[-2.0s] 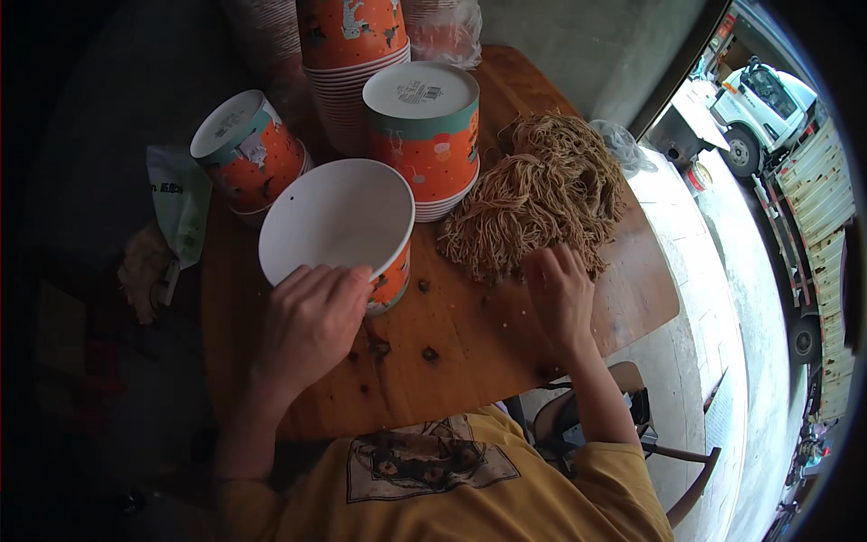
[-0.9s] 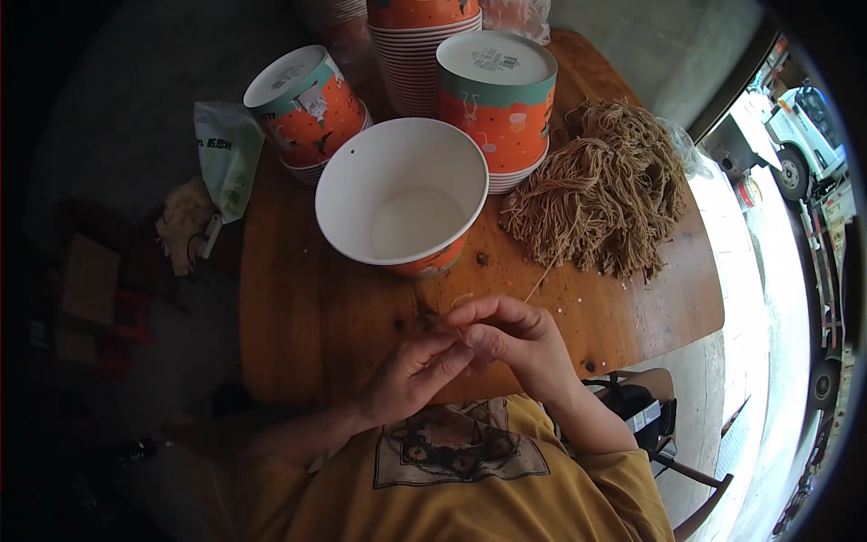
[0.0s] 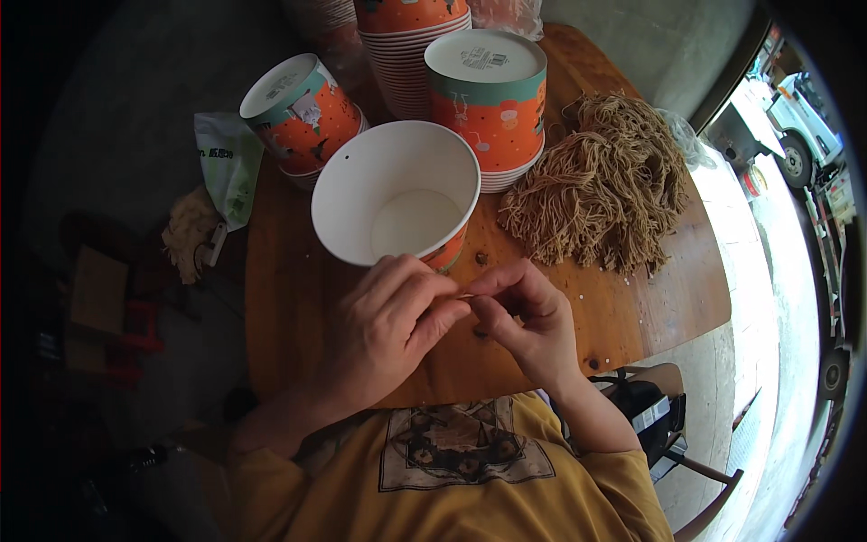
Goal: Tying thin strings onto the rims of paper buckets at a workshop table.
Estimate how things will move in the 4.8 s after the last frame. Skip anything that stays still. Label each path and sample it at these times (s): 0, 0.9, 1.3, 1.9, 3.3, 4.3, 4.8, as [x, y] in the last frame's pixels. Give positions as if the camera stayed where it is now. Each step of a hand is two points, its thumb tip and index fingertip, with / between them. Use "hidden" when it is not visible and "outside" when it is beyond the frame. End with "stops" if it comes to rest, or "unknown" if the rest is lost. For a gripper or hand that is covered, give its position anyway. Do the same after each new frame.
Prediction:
thin tan string: [465, 297] [457, 308] [464, 269] [450, 251] [508, 222] [473, 237] [485, 203]
left hand: [458, 310]/[449, 285] [444, 316]/[440, 304] [427, 257]/[436, 219] [419, 255]/[444, 205] [467, 230]/[473, 215] [426, 231]/[426, 224] [472, 223]/[488, 223]
right hand: [480, 301]/[475, 290] [462, 308]/[466, 308] [470, 259]/[486, 257] [457, 246]/[476, 239] [496, 237]/[499, 215] [481, 226]/[476, 234] [487, 221]/[485, 224]

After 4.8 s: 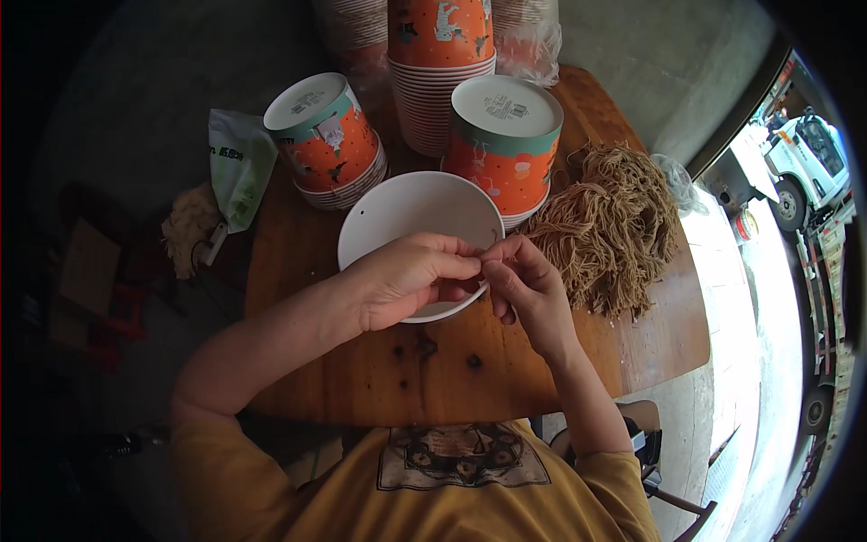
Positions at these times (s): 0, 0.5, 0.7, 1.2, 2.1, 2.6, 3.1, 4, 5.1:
orange paper bucket with white interior: [421, 245] [402, 264] [409, 264] [401, 263] [403, 267] [406, 265] [417, 266] [423, 266] [426, 265]
thin tan string: [490, 247] [484, 268] [478, 274] [464, 290] [462, 295] [469, 272] [500, 268] [511, 268] [510, 259]
left hand: [477, 264]/[491, 264] [473, 262]/[479, 266] [475, 273]/[481, 274] [454, 281]/[460, 266] [458, 285]/[463, 282] [459, 274]/[463, 270] [491, 277]/[499, 275] [500, 276]/[509, 281] [507, 275]/[513, 281]
right hand: [491, 264]/[488, 266] [483, 275]/[495, 259] [483, 289]/[495, 267] [462, 297]/[476, 277] [466, 313]/[477, 293] [486, 308]/[497, 275] [516, 280]/[516, 268] [526, 273]/[532, 247] [523, 274]/[529, 250]

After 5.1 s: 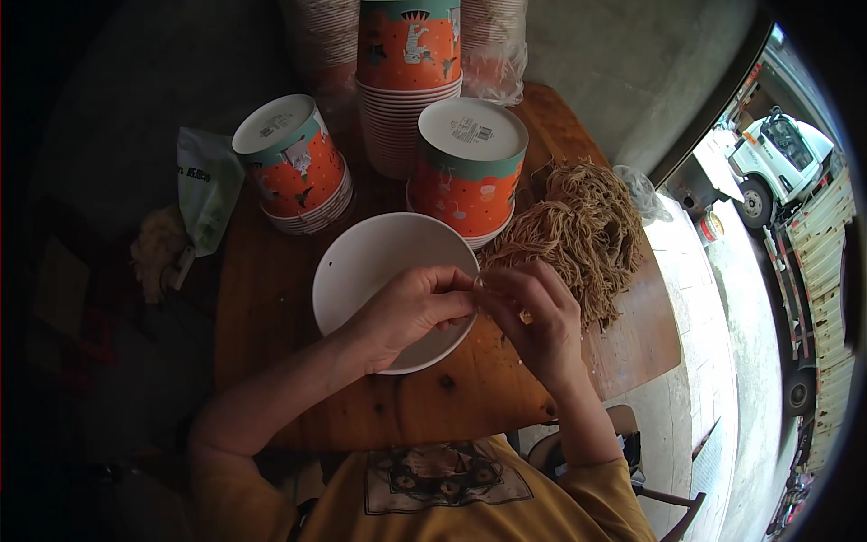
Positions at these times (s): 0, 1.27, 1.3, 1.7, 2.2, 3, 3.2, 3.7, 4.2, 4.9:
thin tan string: [480, 282] [484, 298] [483, 297] [482, 295] [486, 299] [482, 307] [481, 306] [481, 306] [483, 310] [487, 297]
left hand: [476, 298]/[483, 303] [480, 300]/[488, 297] [478, 301]/[486, 295] [472, 311]/[477, 291] [474, 314]/[476, 286] [470, 311]/[481, 283] [471, 309]/[483, 287] [467, 316]/[468, 301] [471, 312]/[470, 300] [482, 308]/[487, 282]
right hand: [492, 296]/[498, 272] [481, 326]/[487, 314] [486, 324]/[491, 310] [494, 303]/[495, 285] [494, 311]/[500, 299] [485, 316]/[495, 307] [484, 315]/[495, 308] [485, 313]/[495, 306] [487, 318]/[496, 309] [490, 310]/[494, 306]

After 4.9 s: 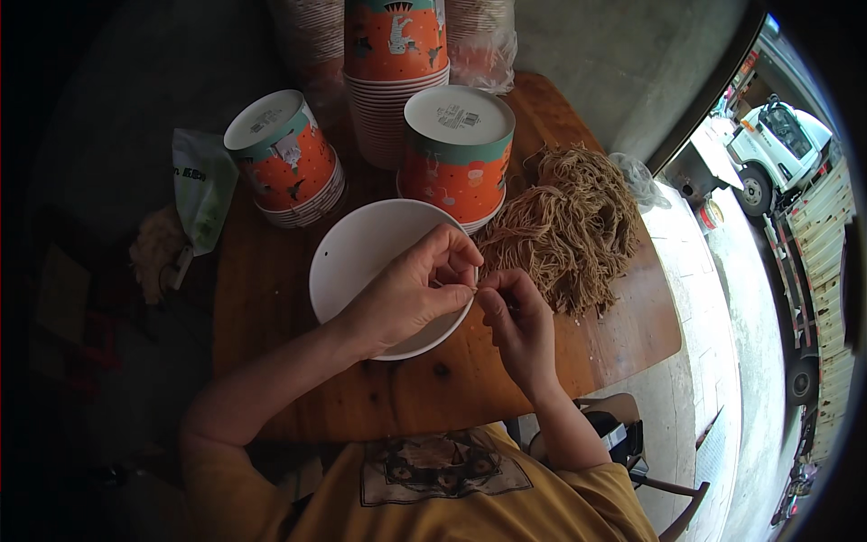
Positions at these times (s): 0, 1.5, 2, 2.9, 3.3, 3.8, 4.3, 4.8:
orange paper bucket with white interior: [394, 278] [390, 279] [395, 278] [395, 283] [383, 277] [377, 272] stops
thin tan string: [477, 282] [468, 285] [475, 293] [475, 302] [464, 308] [462, 304] [461, 307] [464, 311]
left hand: [471, 293]/[475, 266] [467, 291]/[469, 264] [471, 292]/[471, 269] [469, 303]/[464, 296] [458, 314]/[449, 300] [447, 296]/[449, 291] [446, 300]/[450, 295] [454, 297]/[450, 293]
right hand: [482, 295]/[486, 291] [488, 283]/[474, 287] [489, 298]/[491, 284] [491, 293]/[484, 288] [476, 303]/[473, 297] [473, 311]/[467, 305] [471, 313]/[464, 304] [469, 317]/[466, 306]

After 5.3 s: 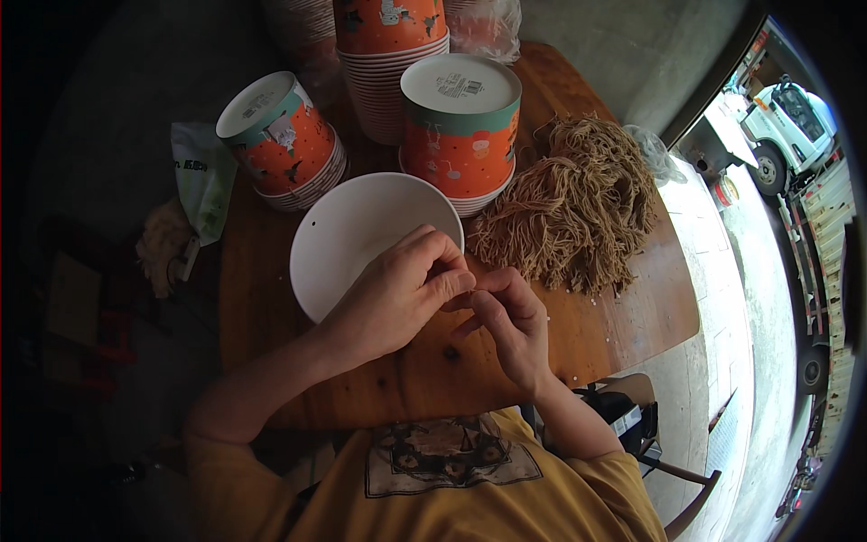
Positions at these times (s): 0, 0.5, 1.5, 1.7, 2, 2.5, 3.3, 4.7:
orange paper bucket with white interior: [377, 253] [378, 253] [389, 255] [389, 249] [391, 252] [384, 250] [352, 247] [381, 211]
thin tan string: [473, 291] [472, 289] [475, 304] [472, 306] [461, 317] [499, 322] [426, 230] [422, 234]
left hand: [466, 275]/[454, 274] [469, 266]/[459, 274] [453, 311]/[463, 283] [451, 306]/[469, 280] [441, 321]/[460, 300] [411, 329]/[424, 309] [269, 239]/[272, 244] [430, 307]/[436, 291]
right hand: [479, 294]/[467, 292] [483, 296]/[470, 298] [503, 304]/[496, 312] [491, 309]/[488, 312] [472, 327]/[478, 310] [422, 370]/[419, 358] [644, 239]/[615, 225] [436, 326]/[447, 320]

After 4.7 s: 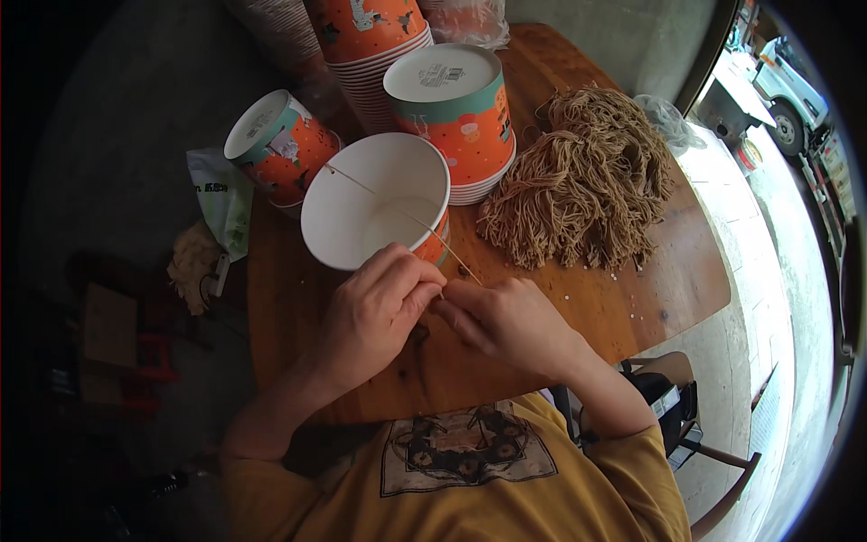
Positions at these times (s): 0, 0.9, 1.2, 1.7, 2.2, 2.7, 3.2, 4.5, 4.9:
orange paper bucket with white interior: [378, 207] [378, 207] [378, 207] [379, 205] [380, 206] [378, 207] [360, 222] [371, 206] [368, 206]
thin tan string: [420, 224] [406, 212] [408, 210] [403, 209] [398, 203] [396, 203] [423, 207] [400, 206] [400, 194]
left hand: [434, 294]/[436, 277] [432, 291]/[428, 287] [425, 295]/[423, 287] [414, 263]/[419, 229] [413, 259]/[421, 227] [417, 236]/[425, 238] [403, 208]/[405, 216] [365, 196]/[371, 175] [376, 182]/[379, 158]
right hand: [444, 313]/[457, 306] [453, 296]/[456, 289] [449, 296]/[455, 296] [446, 264]/[455, 262] [437, 259]/[450, 257] [436, 254]/[449, 249] [454, 256]/[462, 249] [451, 216]/[447, 210] [424, 213]/[429, 206]

